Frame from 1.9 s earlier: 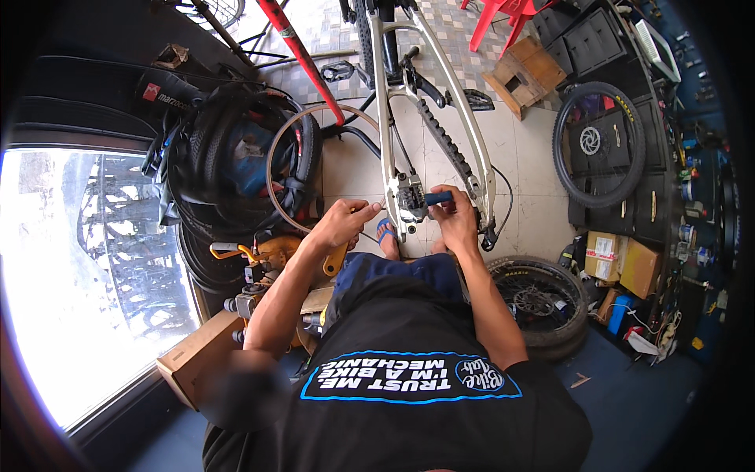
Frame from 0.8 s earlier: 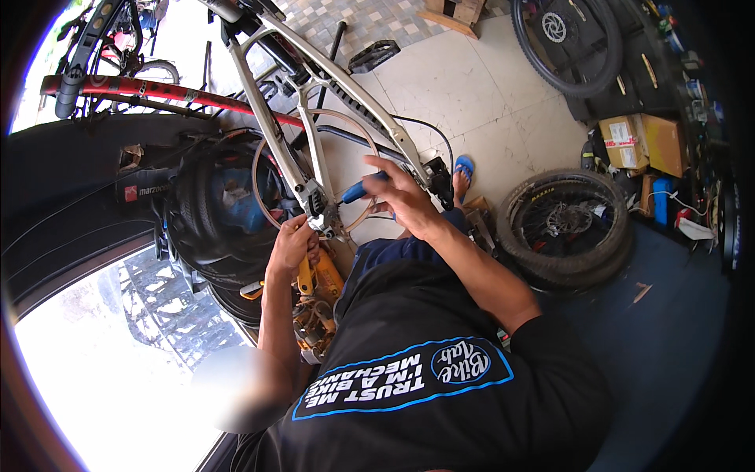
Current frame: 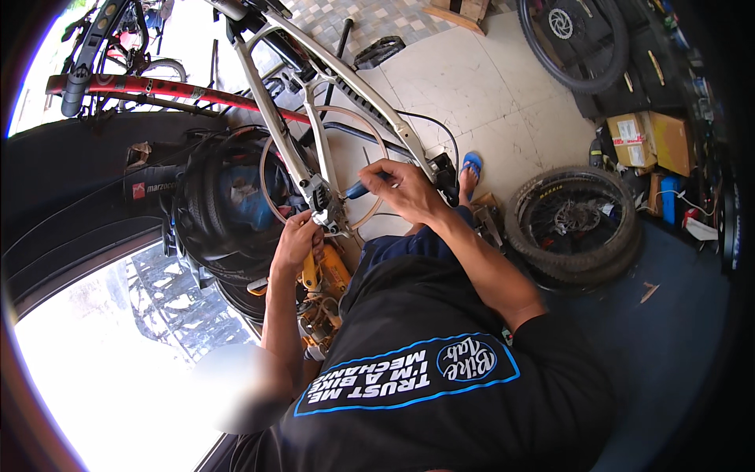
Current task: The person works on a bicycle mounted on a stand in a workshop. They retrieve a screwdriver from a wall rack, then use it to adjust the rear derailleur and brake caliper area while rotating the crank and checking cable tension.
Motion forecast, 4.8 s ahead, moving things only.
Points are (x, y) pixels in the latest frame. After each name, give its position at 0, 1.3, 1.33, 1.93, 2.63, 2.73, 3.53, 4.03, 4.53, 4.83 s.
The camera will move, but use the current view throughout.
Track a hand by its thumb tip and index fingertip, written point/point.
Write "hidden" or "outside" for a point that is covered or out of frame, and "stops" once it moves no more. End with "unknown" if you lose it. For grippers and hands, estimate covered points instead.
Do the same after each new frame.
blue T-handle hex wrench: (366, 185) (403, 169) (403, 169) (404, 160) (396, 159) stops
yellow-handled hex wrench: (310, 268) (337, 221) (338, 222) (338, 218) (337, 213) (338, 212) hidden hidden (352, 246) (351, 247)
left hand: (320, 212)/(325, 225) (349, 215)/(348, 205) (353, 215)/(347, 200) (347, 199)/(351, 202) (347, 204)/(344, 197) (346, 200)/(346, 198) (342, 194)/(351, 202) (345, 198)/(346, 198) (341, 191)/(349, 196) (343, 198)/(346, 197)
right hand: (364, 185)/(361, 174) (388, 170)/(388, 172) (390, 171)/(387, 172) (389, 163)/(386, 161) (383, 160)/(383, 163) (382, 161)/(384, 164) (375, 164)/(380, 172) (381, 165)/(379, 169) stops

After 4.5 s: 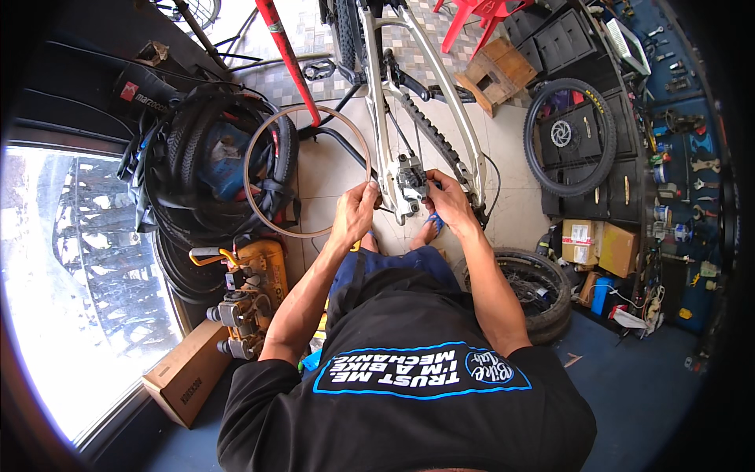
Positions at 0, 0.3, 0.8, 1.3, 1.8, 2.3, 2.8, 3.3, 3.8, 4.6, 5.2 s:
blue T-handle hex wrench: (433, 183) (433, 182) (434, 182) (432, 180) (432, 182) (431, 182) (410, 183) (409, 191) (395, 195) (412, 188) (440, 223)
yellow-handled hex wrench: (356, 242) (356, 243) (356, 244) (352, 239) (349, 233) (364, 227) (353, 229) (343, 233) (350, 240) (331, 243) (298, 227)
left hand: (372, 187)/(372, 196) (376, 194)/(375, 194) (376, 188)/(376, 206) (377, 193)/(374, 196) (343, 172)/(348, 183) (345, 170)/(354, 180) (333, 175)/(340, 184) (327, 179)/(335, 183) (336, 181)/(341, 186) (337, 191)/(332, 183) (283, 164)/(290, 172)
right hand: (421, 180)/(416, 184) (420, 179)/(415, 183) (420, 178)/(417, 185) (419, 178)/(416, 184) (420, 178)/(417, 185) (416, 178)/(416, 184) (414, 168)/(409, 172) (409, 180)/(407, 161) (381, 195)/(375, 187) (400, 185)/(395, 184) (452, 206)/(436, 205)

